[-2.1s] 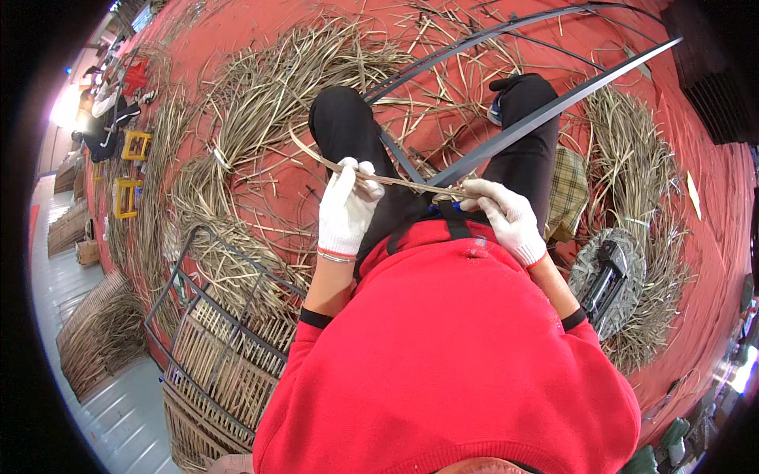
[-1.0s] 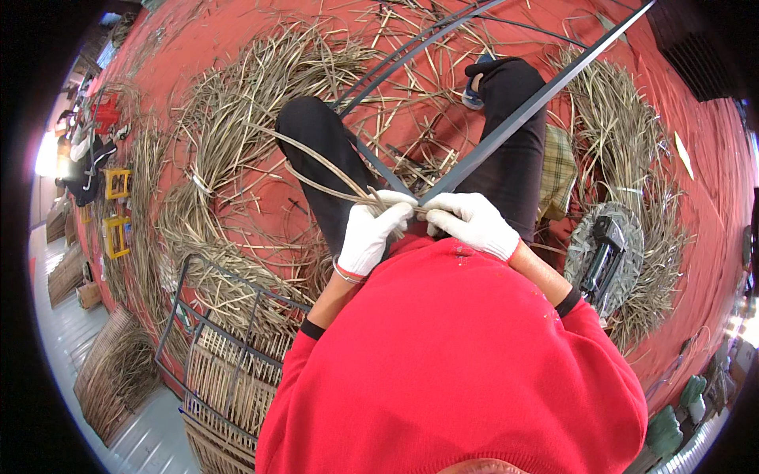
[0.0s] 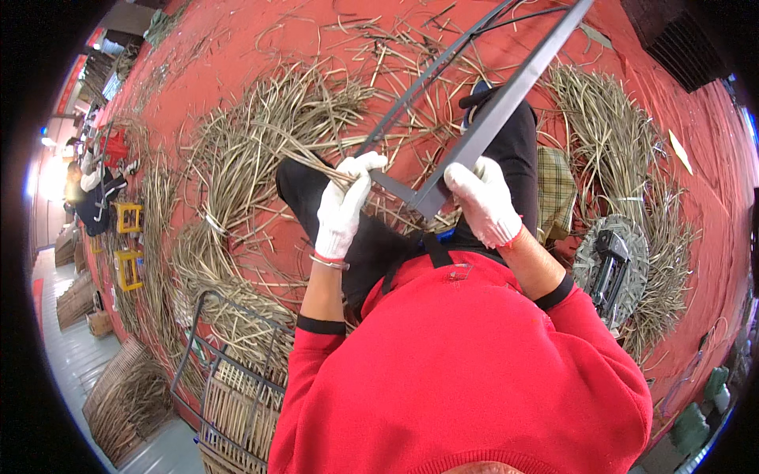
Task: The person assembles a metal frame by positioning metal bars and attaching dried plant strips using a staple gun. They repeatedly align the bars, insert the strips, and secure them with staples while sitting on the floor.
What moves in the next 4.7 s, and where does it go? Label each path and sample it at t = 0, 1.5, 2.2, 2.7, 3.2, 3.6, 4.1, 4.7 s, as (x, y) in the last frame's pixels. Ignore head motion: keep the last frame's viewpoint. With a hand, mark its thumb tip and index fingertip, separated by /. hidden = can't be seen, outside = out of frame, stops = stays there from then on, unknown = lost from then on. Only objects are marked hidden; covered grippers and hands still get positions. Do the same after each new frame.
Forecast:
dark grey metal frame: (504, 101) (441, 104) (462, 84) (467, 78) (490, 76) (465, 87) (415, 110) (432, 56)
black staple gun: (608, 270) (608, 270) (608, 270) (608, 270) (608, 270) (611, 253) (628, 232) (386, 135)
bunch of dried plant strips: (323, 166) (281, 103) (266, 104) (256, 103) (277, 116) (267, 116) (254, 94) (246, 92)
left hand: (364, 176)/(375, 170) (302, 123)/(286, 124) (304, 125)/(290, 117) (293, 121)/(284, 101) (303, 125)/(293, 93) (289, 127)/(278, 98) (279, 115)/(268, 87) (270, 108)/(257, 83)
right hand: (440, 167)/(431, 176) (298, 172)/(299, 122) (316, 155)/(311, 119) (305, 143)/(296, 122) (304, 148)/(302, 120) (602, 254)/(622, 249) (604, 239)/(613, 234) (372, 180)/(378, 149)

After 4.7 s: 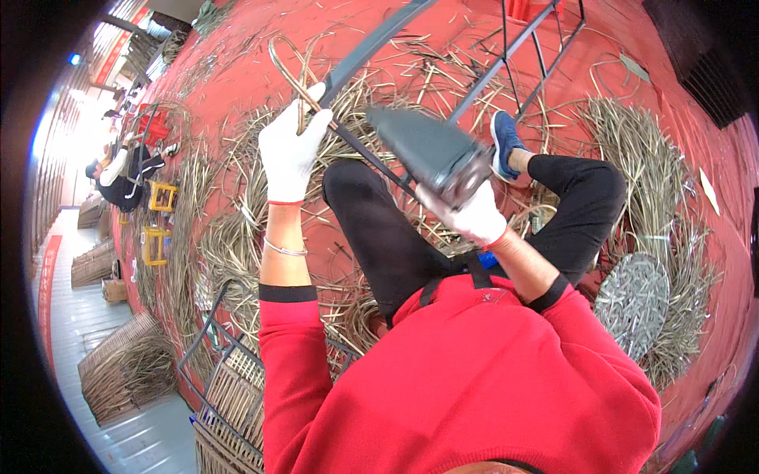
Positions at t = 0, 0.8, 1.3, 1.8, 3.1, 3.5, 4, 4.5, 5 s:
dark grey metal frame: (480, 83) (462, 88) (465, 92) (496, 90) (582, 163) (629, 168) (489, 248) (478, 242) (475, 241)
black staple gun: (433, 154) (400, 176) (399, 178) (489, 171) (663, 250) (655, 238) (633, 261) (624, 261) (618, 257)
bunch of dried plant strips: (302, 95) (307, 99) (309, 99) (331, 98) (467, 208) (516, 236) (528, 262) stops
left hand: (325, 114)/(313, 88) (330, 117)/(319, 93) (330, 117)/(319, 91) (361, 122)/(353, 106) (492, 220)/(509, 226) (535, 251)/(542, 259) (547, 275)/(545, 274) stops
right hand: (415, 195)/(423, 166) (398, 220)/(399, 187) (400, 223)/(398, 174) (469, 222)/(468, 188) (627, 315)/(630, 313) (651, 326)/(665, 310) (631, 328)/(642, 302) (619, 334)/(633, 316) (613, 325)/(629, 303)

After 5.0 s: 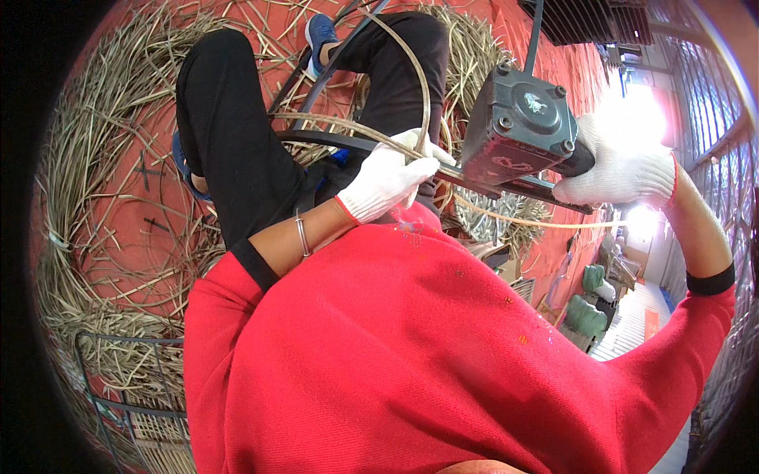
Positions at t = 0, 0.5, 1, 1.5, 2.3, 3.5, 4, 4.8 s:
dark grey metal frame: (334, 140) (332, 138) (331, 139) (334, 139) (498, 102) (334, 107) (394, 76) (466, 41)
black staple gun: (519, 133) (506, 131) (499, 133) (518, 133) (522, 139) (503, 169) stops
bunch of dried plant strips: (413, 152) (413, 152) (414, 153) (411, 152) (375, 169) (303, 86) (238, 45) (286, 47)
metal scissors: hidden hidden hidden hidden hidden hidden (471, 157) (352, 88)
left hand: (440, 164)/(428, 161) (436, 161)/(437, 155) (435, 162)/(437, 156) (435, 159)/(435, 156) (351, 136)/(353, 168) (304, 54)/(314, 74) (236, 5)/(246, 27) (307, 67)/(304, 66)
right hand: (566, 193)/(561, 172) (568, 189)/(551, 157) (566, 182)/(552, 155) (570, 189)/(562, 163) (493, 162)/(502, 162) (479, 229)/(488, 222) (466, 171)/(449, 145) (389, 94)/(353, 61)

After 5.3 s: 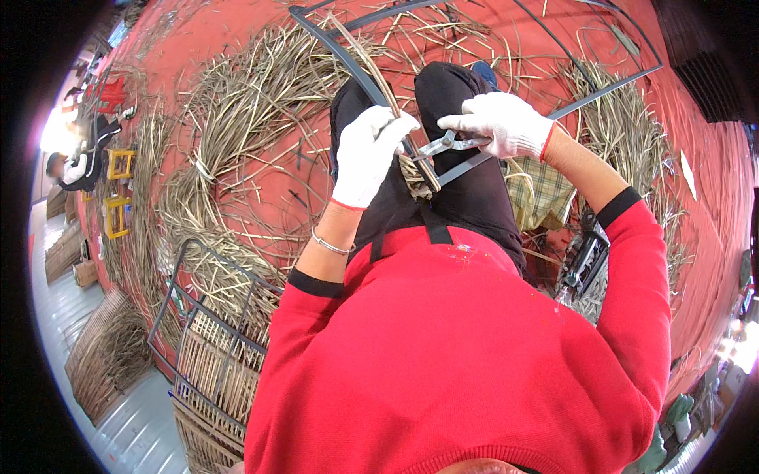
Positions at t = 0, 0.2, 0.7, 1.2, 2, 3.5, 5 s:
dark grey metal frame: (569, 108) (570, 106) (501, 146) (495, 129) (391, 85) (348, 72) (369, 161)
bunch of dried plant strips: (389, 101) (359, 86) (398, 132) (372, 114) hidden hidden hidden
metal scissors: (448, 142) (450, 142) (563, 115) (559, 102) (499, 56) (578, 46) (567, 174)
left hand: (408, 123)/(411, 123) (383, 114)/(392, 120) (411, 155)/(426, 164) (388, 150)/(399, 160) (148, 219)/(151, 216) (183, 132)/(193, 133) (222, 134)/(231, 132)
right hand: (477, 139)/(441, 123) (475, 140)/(447, 124) (555, 122)/(564, 100) (549, 112)/(557, 87) (508, 73)/(509, 54) (563, 43)/(571, 45) (553, 173)/(551, 179)

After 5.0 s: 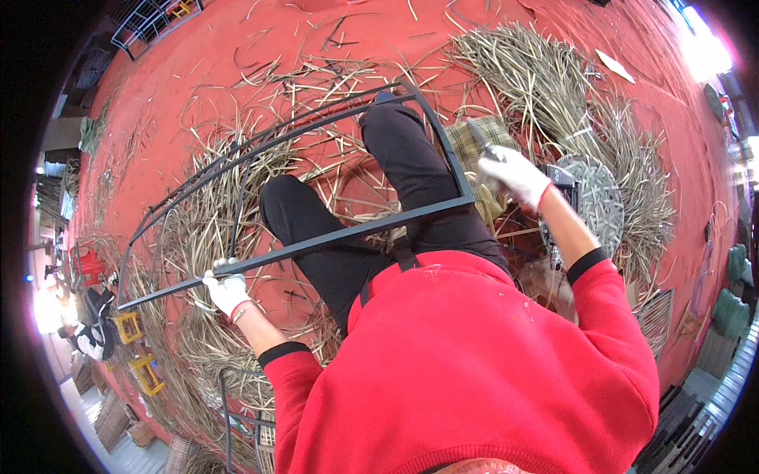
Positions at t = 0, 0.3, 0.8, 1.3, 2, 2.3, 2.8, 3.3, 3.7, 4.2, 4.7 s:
dark grey metal frame: (332, 237) (334, 235) (249, 224) (232, 257) (238, 153) (260, 127) (282, 114) (218, 117) (217, 117) (226, 108) (228, 107)
bunch of dried plant strips: hidden (257, 254) (419, 76) (449, 219) (480, 58) outside outside outside outside outside outside
metal scissors: (491, 155) (473, 148) (406, 44) (394, 70) (419, 69) (398, 33) (395, 40) (388, 28) (403, 31) (393, 27) (393, 25)
left hand: (203, 274)/(209, 270) (258, 256)/(260, 241) (411, 156)/(419, 135) (395, 181)/(379, 124) (387, 76)/(402, 69) (361, 32)/(372, 21) (360, 38)/(371, 30) (372, 13)/(374, 5) (371, 13)/(377, 4) (381, 12)/outside (378, 18)/(382, 2)
right hand: (478, 162)/(481, 168) (457, 166)/(457, 162) (389, 65)/(370, 65) (372, 99)/(351, 97) (405, 60)/(392, 85) (390, 29)/(373, 52) (377, 36)/(369, 51) (351, 33)/(388, 23) (363, 37)/(388, 25) (357, 40)/(383, 22) (353, 37)/(385, 16)

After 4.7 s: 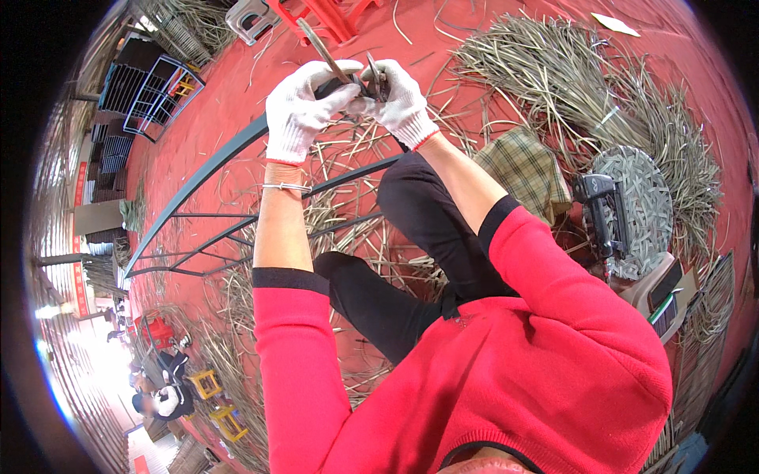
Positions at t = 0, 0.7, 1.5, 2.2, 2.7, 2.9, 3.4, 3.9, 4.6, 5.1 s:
dark grey metal frame: (249, 222) (250, 218) (318, 196) (318, 188) (317, 190) (318, 188) (318, 189) (319, 191) (256, 239) (266, 273)
black staple gun: (602, 213) (602, 213) (605, 178) (398, 169) (387, 168) (385, 164) (383, 168) (378, 170) (391, 187) (526, 186)
bunch of dried plant strips: (330, 59) (323, 55) (330, 60) (338, 61) (339, 65) (339, 64) (337, 63) (342, 68) (333, 68) (331, 139)
left hand: (356, 89)/(353, 68) (347, 80)/(350, 60) (348, 80)/(351, 54) (347, 78)/(356, 54) (355, 79)/(361, 56) (357, 79)/(359, 57) (357, 79)/(362, 57) (360, 81)/(361, 58) (361, 91)/(359, 66) (367, 171)/(365, 150)
right hand: (343, 110)/(366, 75) (532, 200)/(543, 178) (593, 189)/(600, 182) (406, 197)/(413, 141) (396, 201)/(402, 136) (389, 190)/(396, 132) (388, 192)/(394, 132) (392, 180)/(397, 135) (403, 189)/(408, 145) (499, 156)/(514, 127)

